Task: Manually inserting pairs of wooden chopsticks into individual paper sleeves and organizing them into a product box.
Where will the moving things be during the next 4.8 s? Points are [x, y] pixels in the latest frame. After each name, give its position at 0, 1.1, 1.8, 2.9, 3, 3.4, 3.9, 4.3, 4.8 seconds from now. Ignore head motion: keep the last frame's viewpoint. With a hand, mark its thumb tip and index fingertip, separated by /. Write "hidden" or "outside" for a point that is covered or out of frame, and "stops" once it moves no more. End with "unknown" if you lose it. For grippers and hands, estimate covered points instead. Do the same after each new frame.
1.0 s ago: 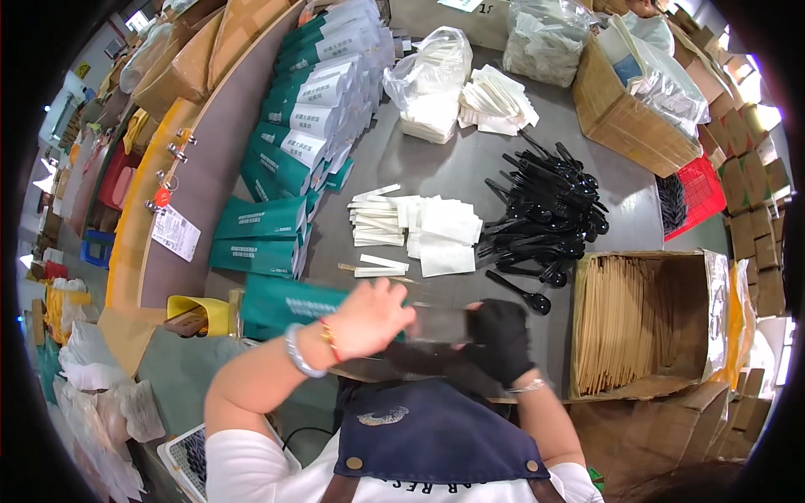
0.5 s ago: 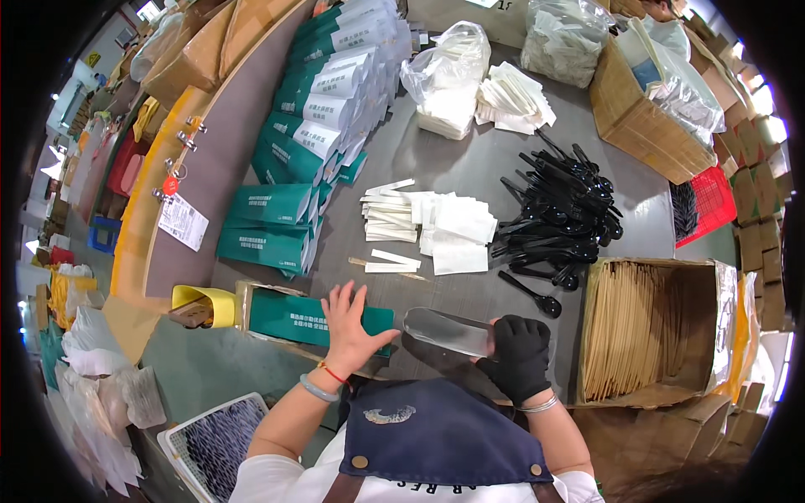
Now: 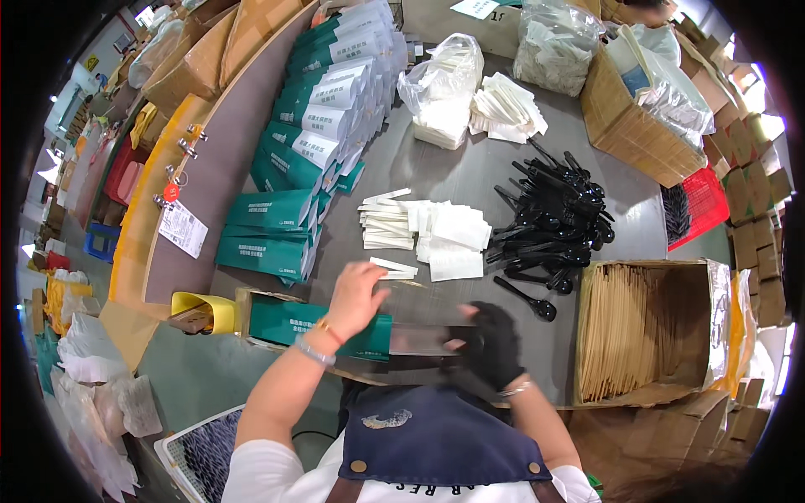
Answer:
green paper sleeve: [314, 327] [314, 327] [319, 330] [324, 319] [301, 278] [259, 251] stops
green paper sleeve: hidden hidden hidden hidden [326, 339] [313, 327] stops
clear plastic insertion guide: [428, 340] [435, 341] [435, 341] [441, 336] [450, 322] [442, 338] stops
pair of wooden chopsticks: hidden [516, 272] [425, 328] hidden hidden hidden hidden hidden hidden
white folded napkin: [455, 265] [459, 271] [421, 344] hidden hidden hidden hidden hidden hidden
white toothpick packet: hidden hidden [394, 266] [394, 266] [394, 266] [394, 266] [394, 266] [430, 284] hidden
left hand: [389, 300]/[381, 276] [433, 277]/[432, 268] [406, 370]/[414, 350] [394, 340]/[410, 332] [370, 309]/[384, 299] [392, 340]/[361, 296] [388, 296]/[385, 281] [419, 287]/[418, 282] [439, 290]/[439, 274]
right hand: [459, 345]/[471, 311] [532, 307]/[538, 297] [456, 344]/[455, 330] [456, 357]/[467, 324] [481, 349]/[497, 315] [474, 366]/[487, 330] [495, 339]/[509, 312] [629, 351]/[630, 353] [568, 318]/[569, 302]

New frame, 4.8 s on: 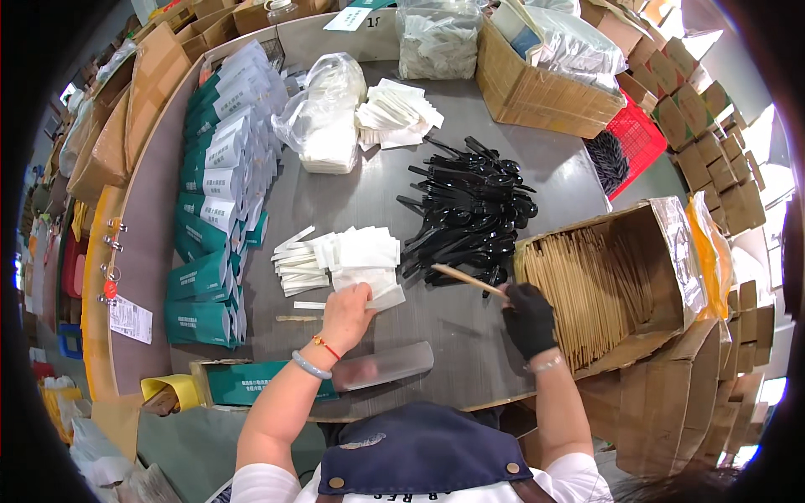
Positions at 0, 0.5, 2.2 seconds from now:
green paper sleeve: [267, 382] [272, 383] [285, 380]
pair of wooden chopsticks: [478, 283] [434, 321] hidden
white folded napkin: [381, 297] [381, 367] hidden
left hand: [372, 314]/[367, 300] [366, 378]/[369, 364] [361, 390]/[359, 353]
right hand: [512, 305]/[508, 290] [449, 321]/[448, 314] [393, 376]/[394, 366]

